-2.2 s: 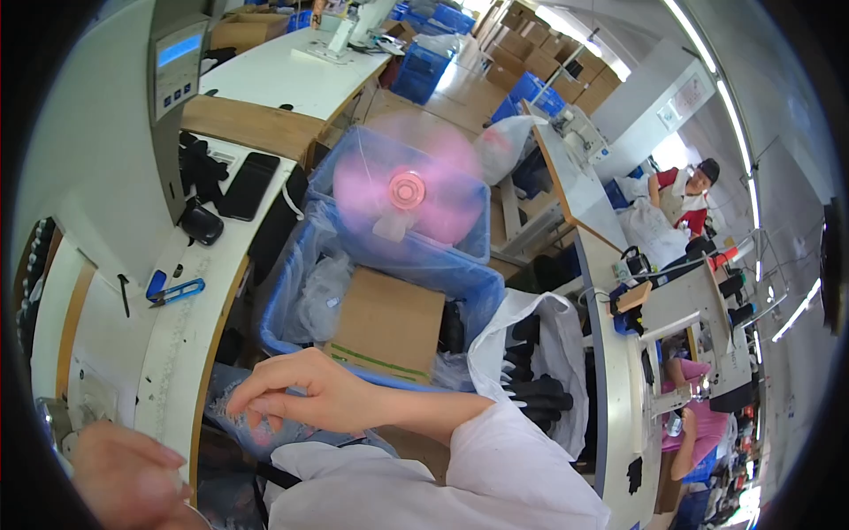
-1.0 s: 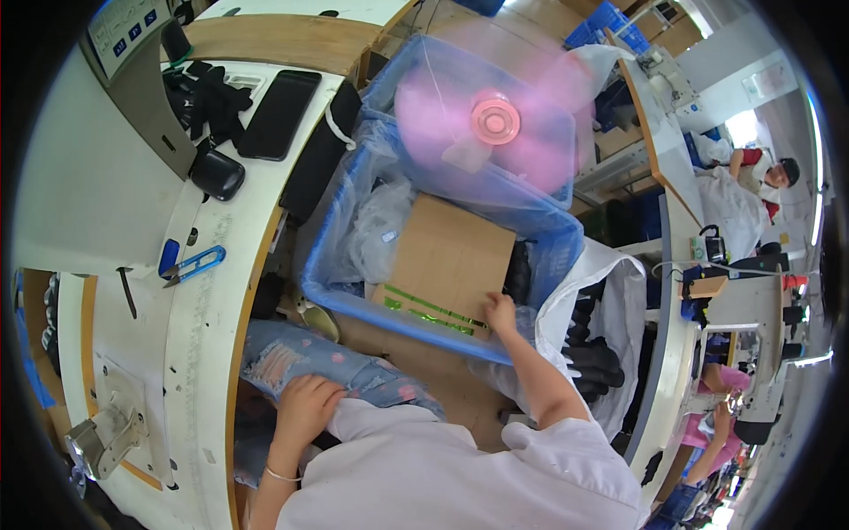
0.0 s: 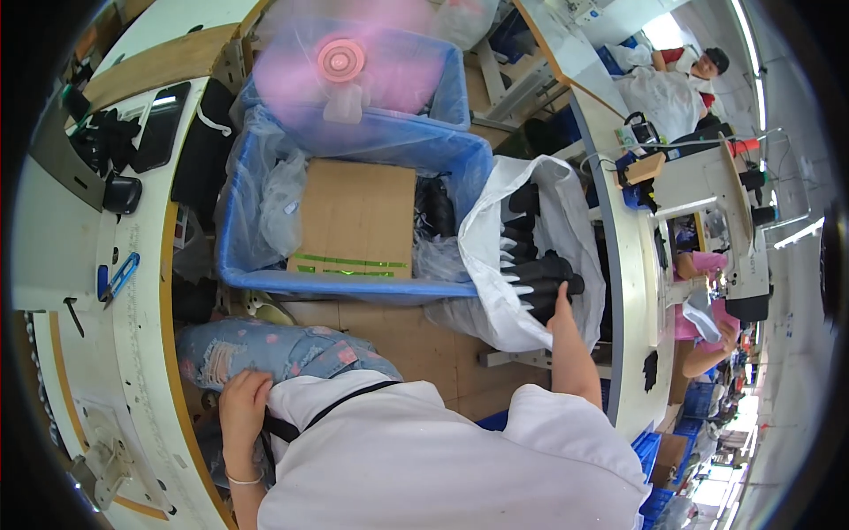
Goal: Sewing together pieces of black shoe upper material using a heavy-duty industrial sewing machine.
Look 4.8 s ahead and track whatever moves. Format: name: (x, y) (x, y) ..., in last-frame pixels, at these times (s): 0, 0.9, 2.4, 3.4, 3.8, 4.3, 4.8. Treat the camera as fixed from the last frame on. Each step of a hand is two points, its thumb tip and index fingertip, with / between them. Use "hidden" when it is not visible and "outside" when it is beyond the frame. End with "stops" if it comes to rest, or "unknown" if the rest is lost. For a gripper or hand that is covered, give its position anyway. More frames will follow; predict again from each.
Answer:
stack of black and grey shoe liners: (544, 276) (561, 264) (282, 220) (278, 273) (245, 287) (341, 214) (320, 213)
black and grey shoe liner: hidden hidden hidden hidden hidden (180, 364) outside
left hand: (268, 387)/(265, 381) (251, 393)/(248, 388) (288, 358)/(288, 349) (235, 279)/(207, 238) (253, 336)/(241, 321) (198, 421)/(171, 402) unknown
right hand: (561, 277)/(562, 303) (565, 266)/(581, 277) (311, 254)/(300, 231) (317, 381)/(275, 367) (216, 247)/(188, 226) (284, 249)/(267, 229) (363, 207)/(352, 187)

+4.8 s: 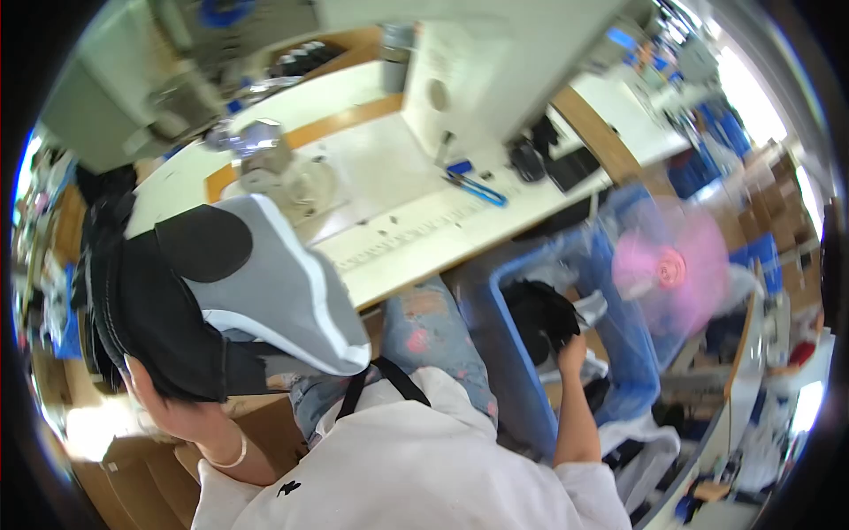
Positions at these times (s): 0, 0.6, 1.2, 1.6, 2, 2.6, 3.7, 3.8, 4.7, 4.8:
stack of black and grey shoe liners: (547, 318) (505, 303) stops
black and grey shoe liner: (225, 291) (212, 278) (198, 340) (194, 326) (136, 309) hidden hidden (338, 126) (222, 146) (226, 145)
left hand: (173, 363)/(126, 351) (285, 298)/(274, 282) (164, 301)/(147, 301) (139, 308)/(139, 309) (62, 299)/(79, 275) (190, 95)/(206, 84) (244, 141)/(240, 129) (243, 151)/(236, 137) (243, 197)/(223, 165) (182, 224)/(156, 193)
right hand: (567, 346)/(575, 329) (280, 251)/(299, 207) (230, 289)/(219, 270) (239, 276)/(229, 276) (244, 276)/(234, 266) (321, 139)/(328, 110) (353, 132)/(353, 125) (339, 147)/(340, 137) (284, 175)/(279, 161) (290, 177)/(283, 159)

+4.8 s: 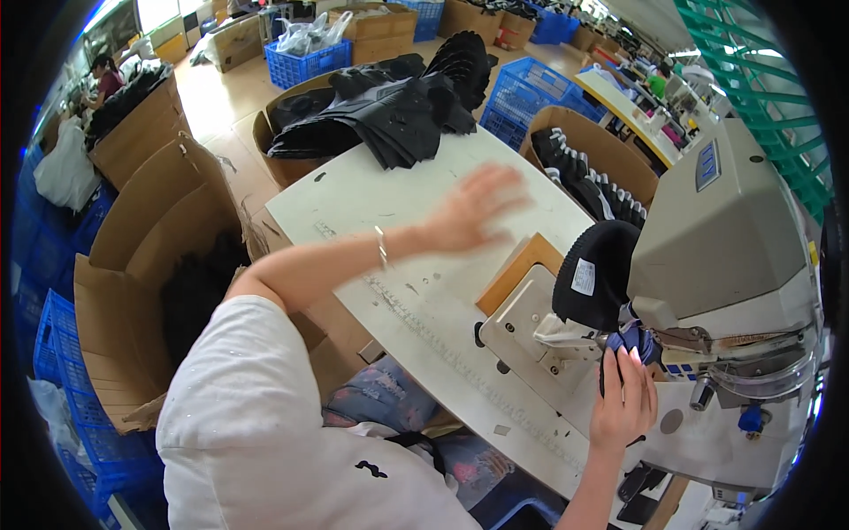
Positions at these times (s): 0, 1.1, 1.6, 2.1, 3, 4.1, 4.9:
black and grey shoe liner: (604, 285) (592, 290) (592, 299) (624, 335) stops
black molded shoe upper: hidden (440, 230) (419, 256) (506, 320) (517, 303) (518, 301) (533, 305)
left hand: (500, 236)/(525, 199) (423, 345)/(444, 321) (477, 293)/(476, 254) (598, 266)/(600, 244) (591, 248)/(602, 232) (600, 248)/(612, 236) (600, 269)/(613, 241)

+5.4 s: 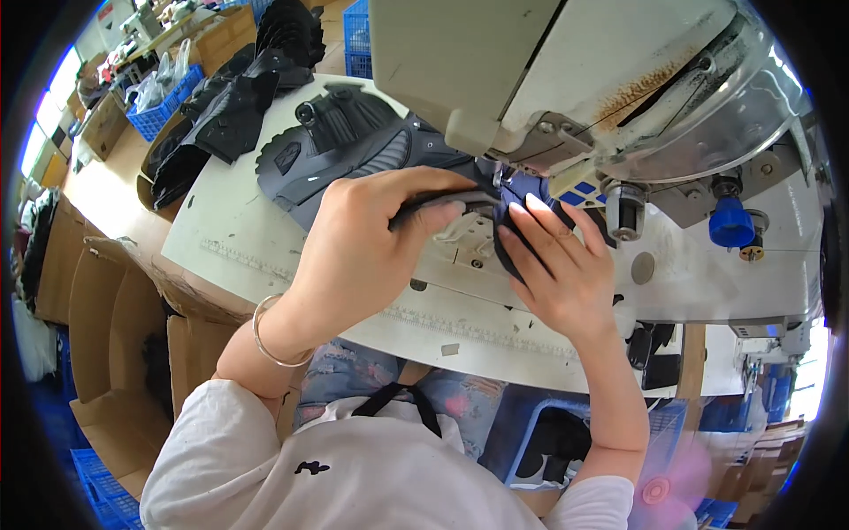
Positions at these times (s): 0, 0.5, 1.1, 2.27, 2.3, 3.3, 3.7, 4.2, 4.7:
black and grey shoe liner: (524, 212) (529, 197) (533, 196) (535, 207) (533, 207) (533, 199) (534, 206) stops
black molded shoe upper: (365, 159) (375, 178) (382, 167) (389, 164) (387, 164) (391, 152) stops
left hand: (435, 238)/(455, 208) (461, 291)/(481, 266) (456, 276)/(473, 255) (445, 260)/(465, 245) (445, 263)/(466, 248) (452, 248)/(469, 235) (452, 241)/(472, 225) (463, 250)/(477, 235) (463, 247)/(477, 235)
right hand: (518, 265)/(511, 235) (519, 260)/(514, 236) (508, 255)/(511, 231) (507, 261)/(506, 249) (508, 261)/(506, 249) (510, 243)/(506, 231) (507, 255)/(505, 244) (501, 260)/(501, 256) (503, 257)/(506, 247)

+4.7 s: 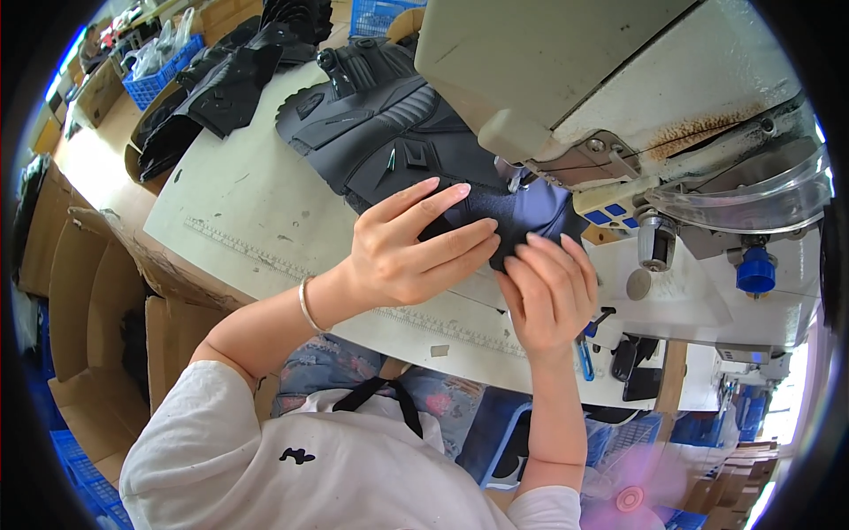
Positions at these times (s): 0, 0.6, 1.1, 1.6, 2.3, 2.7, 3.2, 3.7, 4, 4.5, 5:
black and grey shoe liner: (544, 215) (541, 208) (536, 211) (537, 217) (541, 211) (533, 219) (524, 240) (529, 256) (524, 251) (477, 76) hidden
black molded shoe upper: (395, 143) (395, 137) (399, 131) (398, 131) (395, 128) (392, 125) (392, 118) (390, 115) (385, 109) (430, 25) hidden
left hand: (467, 249)/(483, 238) (474, 238)/(484, 226) (480, 225)/(487, 215) (477, 231)/(486, 220) (479, 233)/(488, 222) (479, 223)/(493, 211) (477, 207)/(497, 200) (474, 198)/(488, 189) (472, 206)/(484, 176) outside unknown
right hand: (508, 263)/(511, 253) (519, 248)/(516, 232) (522, 243)/(520, 224) (519, 248)/(515, 233) (515, 247)/(516, 234) (522, 240)/(525, 226) (521, 225)/(525, 212) (526, 210)/(532, 199) (526, 226)/(529, 212) (566, 249)/(583, 227) (544, 270)/(541, 255)

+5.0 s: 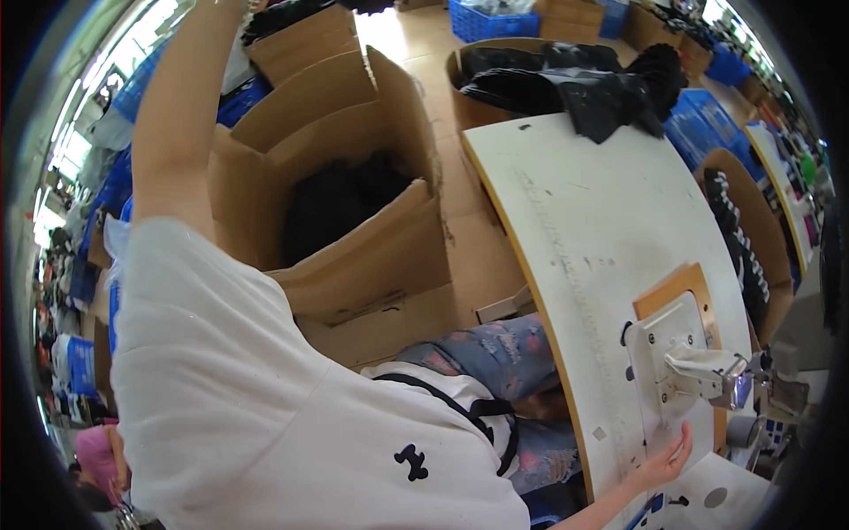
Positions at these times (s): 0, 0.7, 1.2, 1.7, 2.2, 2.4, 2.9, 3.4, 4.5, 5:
black and grey shoe liner: hidden hidden outside outside outside (576, 509) (586, 485) (595, 380) (751, 295) hidden
right hand: (680, 439)/(687, 427) (505, 499)/(516, 493) outside outside outside/(548, 527) outside/(594, 527) (624, 486)/(638, 473) (654, 435)/(656, 422) (718, 389)/(720, 381) (729, 404)/(733, 394)

